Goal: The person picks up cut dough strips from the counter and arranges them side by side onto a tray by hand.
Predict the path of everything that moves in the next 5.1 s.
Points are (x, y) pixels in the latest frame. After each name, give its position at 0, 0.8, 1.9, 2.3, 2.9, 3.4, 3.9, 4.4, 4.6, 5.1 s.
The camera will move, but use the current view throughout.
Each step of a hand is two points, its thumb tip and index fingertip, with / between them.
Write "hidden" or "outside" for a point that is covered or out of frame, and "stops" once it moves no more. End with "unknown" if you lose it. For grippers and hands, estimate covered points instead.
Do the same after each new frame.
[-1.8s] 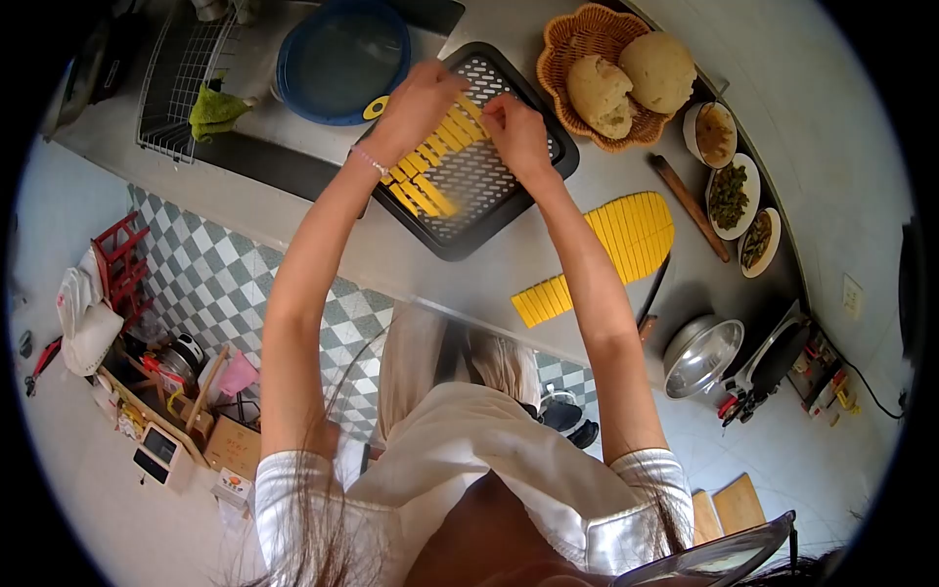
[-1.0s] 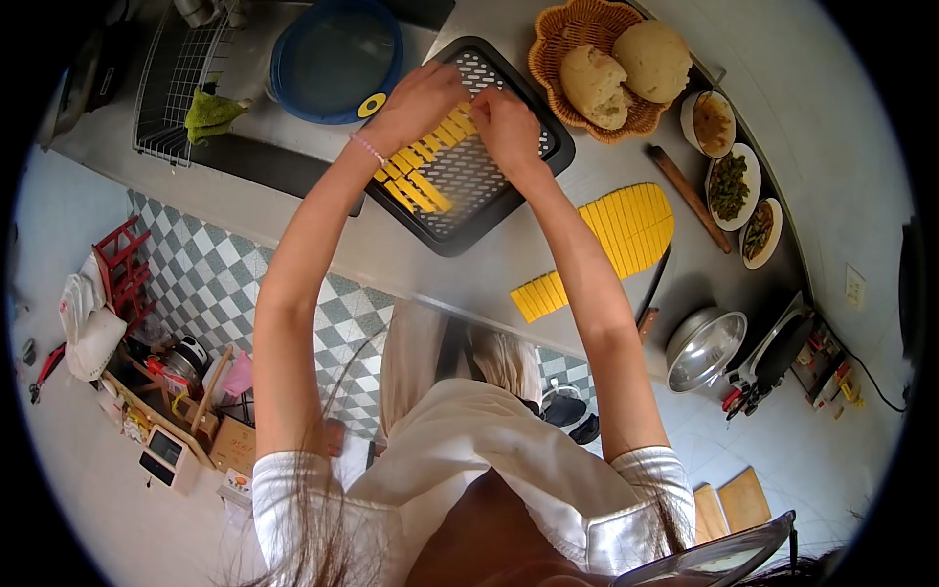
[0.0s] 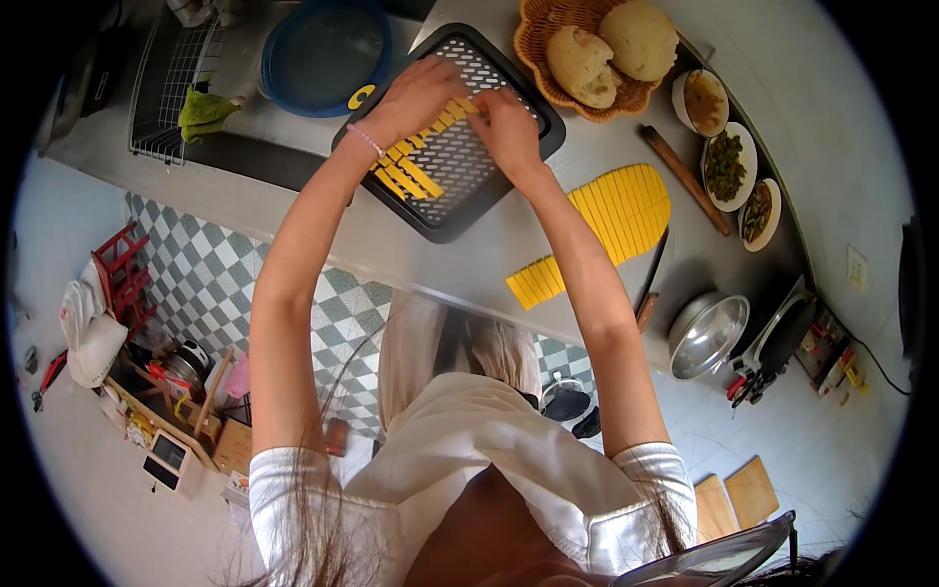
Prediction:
yellow dough strip: hidden (557, 232) (564, 231) (533, 217) (451, 70) (450, 70) (466, 85) stops
left hand: (440, 97)/(460, 92) (536, 228)/(532, 204) (555, 280)/(560, 276) (519, 209)/(514, 203) (434, 56)/(431, 50) (433, 56)/(433, 52) (448, 73)/(464, 68) (523, 189)/(525, 177) (550, 219)/(550, 201) (558, 231)/(559, 225)
right hand: (474, 116)/(477, 102) (601, 257)/(597, 251) (571, 258)/(568, 245) (547, 232)/(544, 220) (466, 77)/(471, 74) (467, 84)/(472, 78) (478, 100)/(478, 88) (611, 220)/(609, 212) (599, 257)/(598, 252) (595, 261)/(601, 246)

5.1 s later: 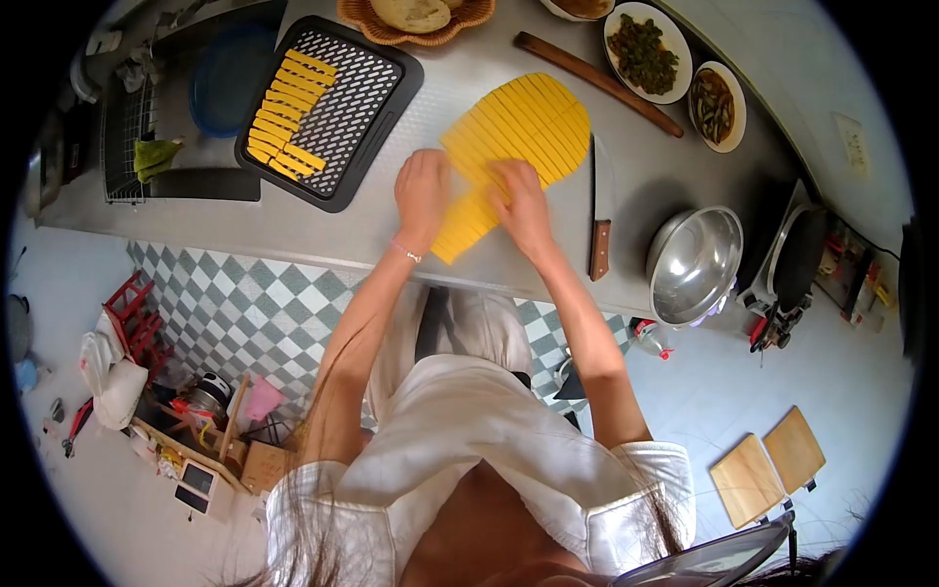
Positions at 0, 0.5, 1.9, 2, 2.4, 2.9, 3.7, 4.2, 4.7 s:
yellow dough strip: (456, 161) (455, 194) (313, 49) (312, 48) (326, 53) (325, 54) (326, 57) (317, 50) (317, 50)
left hand: (445, 167)/(441, 159) (445, 196)/(441, 187) (296, 41)/(294, 36) (294, 41)/(293, 34) (309, 52)/(319, 41) (312, 50)/(313, 47) (308, 50)/(317, 42) (424, 160)/(421, 141) (447, 147)/(440, 139)
right hand: (492, 186)/(491, 167) (473, 200)/(468, 185) (327, 51)/(329, 49) (326, 52)/(328, 50) (333, 62)/(335, 50) (330, 61)/(331, 50) (350, 72)/(348, 59) (502, 197)/(498, 193) (529, 211)/(526, 205)

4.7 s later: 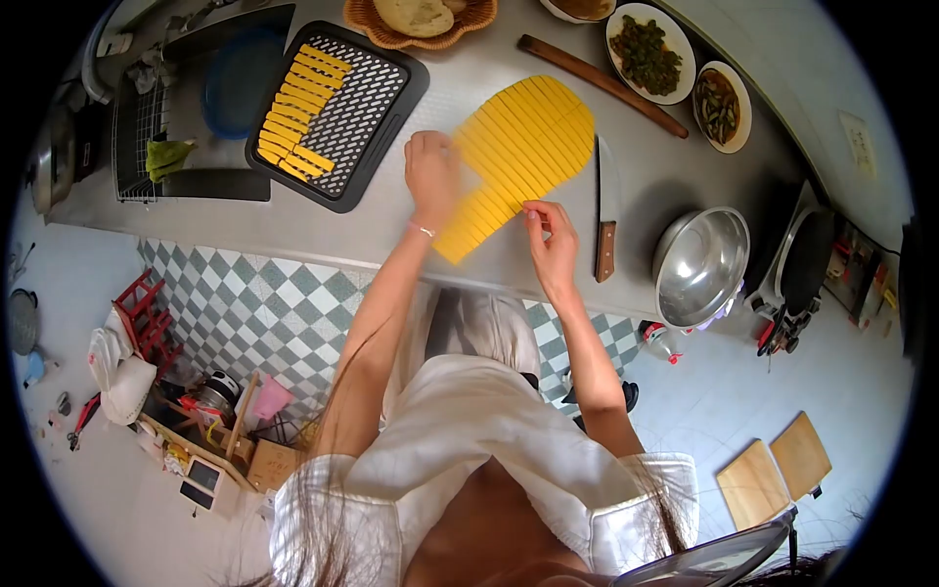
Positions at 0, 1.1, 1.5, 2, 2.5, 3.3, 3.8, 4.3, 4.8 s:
yellow dough strip: (467, 158) (356, 95) (320, 42) (323, 43) (328, 44) (339, 50) (348, 55) (352, 57) (333, 48)
left hand: (453, 148)/(446, 141) (338, 94)/(337, 89) (307, 35)/(306, 30) (310, 37)/(311, 31) (310, 37)/(311, 32) (314, 50)/(330, 38) (319, 61)/(342, 47) (326, 60)/(346, 48) (427, 144)/(426, 129)
right hand: (533, 212)/(530, 205) (373, 99)/(375, 92) (334, 45)/(340, 41) (337, 48)/(340, 44) (339, 53)/(341, 45) (352, 58)/(351, 48) (386, 125)/(381, 110) (467, 183)/(462, 170) (524, 220)/(520, 209)

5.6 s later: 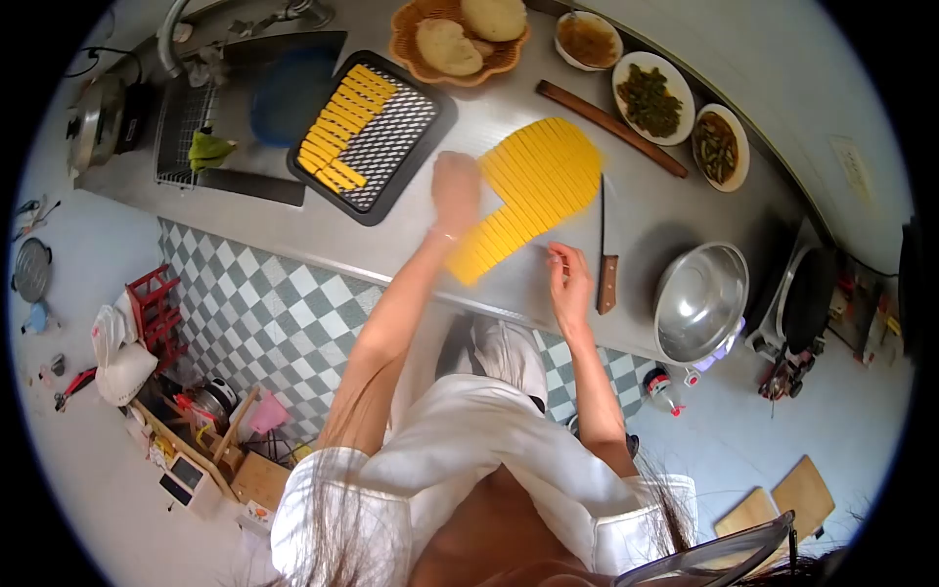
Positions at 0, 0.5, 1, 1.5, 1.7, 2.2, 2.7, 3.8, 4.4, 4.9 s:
yellow dough strip: (491, 182) (489, 182) (490, 181) (494, 176) (501, 220) (401, 110) (374, 71) (377, 69) stops
left hand: (475, 173)/(471, 167) (476, 171)/(473, 166) (479, 170)/(475, 165) (494, 210)/(496, 201) (493, 227)/(493, 218) (383, 103)/(383, 94) (363, 62)/(362, 58) (353, 56)/(357, 51) (365, 95)/(381, 74) (430, 231)/(437, 216)
right hand: (557, 257)/(552, 246) (570, 263)/(565, 253) (547, 231)/(546, 222) (504, 199)/(494, 183) (511, 224)/(504, 210) (408, 114)/(409, 105) (380, 77)/(382, 67) (390, 81)/(392, 73) (409, 109)/(405, 88) (510, 256)/(506, 246)

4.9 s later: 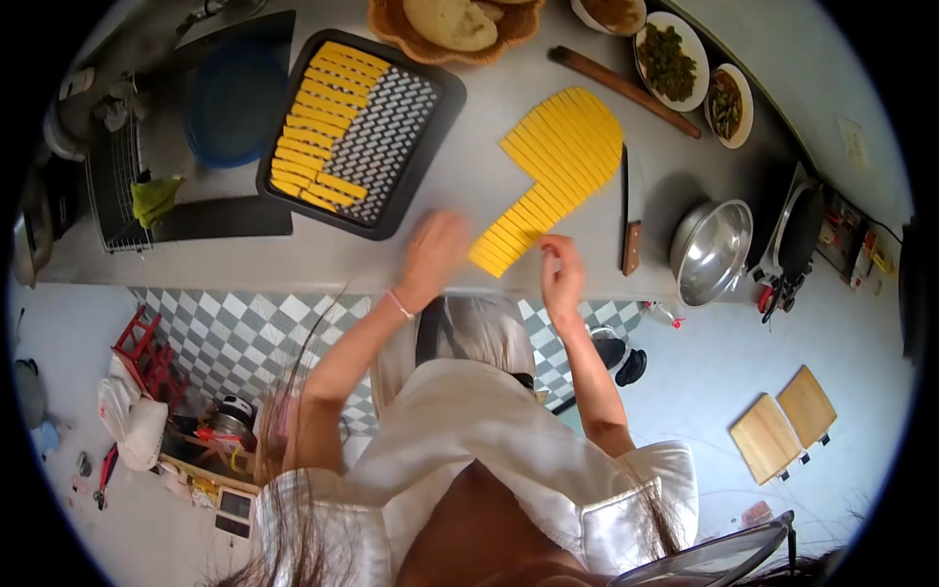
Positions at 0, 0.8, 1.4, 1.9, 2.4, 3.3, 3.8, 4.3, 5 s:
short yellow dough strip: (484, 264) (483, 264) (484, 258) (419, 236) (345, 180) (339, 182) (350, 182) stops
left hand: (458, 236)/(463, 219) (472, 262)/(466, 255) (494, 294)/(490, 286) (395, 231)/(394, 225) (328, 173)/(318, 167) (321, 170)/(314, 165) (326, 194)/(324, 184) (479, 265)/(469, 245) (491, 275)/(490, 267)
right hand: (550, 250)/(544, 240) (524, 272)/(512, 266) (497, 277)/(481, 264) (428, 242)/(422, 232) (355, 179)/(355, 171) (350, 180)/(349, 171) (387, 188)/(380, 180) (532, 260)/(528, 255) (506, 267)/(487, 250)

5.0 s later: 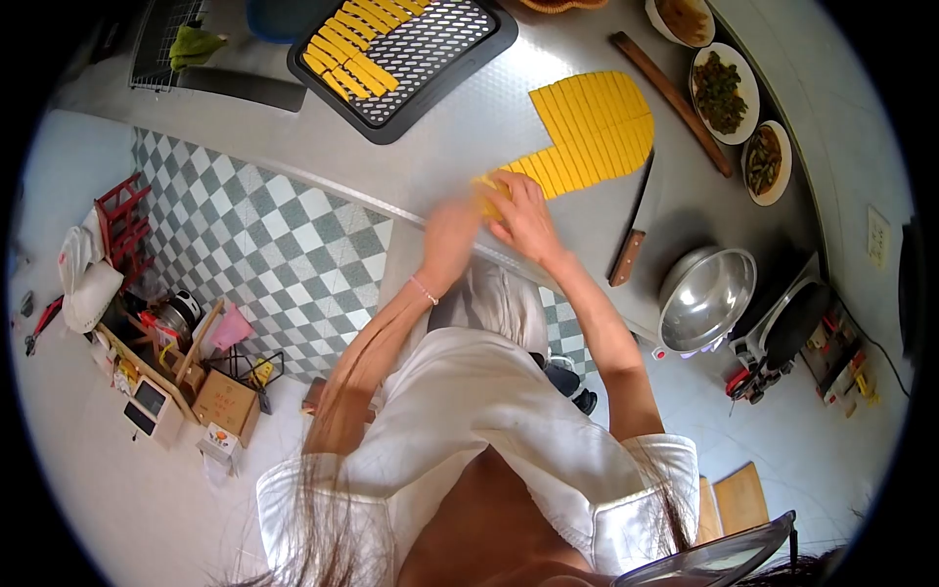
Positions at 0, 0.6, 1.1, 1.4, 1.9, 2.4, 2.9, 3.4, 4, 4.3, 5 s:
short yellow dough strip: (486, 198) (471, 205) (381, 60) (380, 59) (383, 61) stops
left hand: (476, 220)/(477, 210) (454, 203)/(451, 190) (368, 53)/(360, 42) (368, 51)/(361, 40) (366, 51)/(363, 44) (366, 51)/(363, 44) (367, 64)/(380, 52) (364, 58)/(380, 50) (356, 69)/(387, 47) (439, 188)/(448, 166) (482, 196)/(476, 182)
right hand: (494, 216)/(481, 188) (481, 219)/(476, 204) (384, 63)/(389, 56) (382, 61)/(386, 56) (387, 70)/(391, 60) (399, 70)/(400, 59) (402, 80)/(401, 65) (399, 82)/(399, 68) (450, 98)/(451, 88) (537, 212)/(536, 204) (533, 249)/(530, 242)

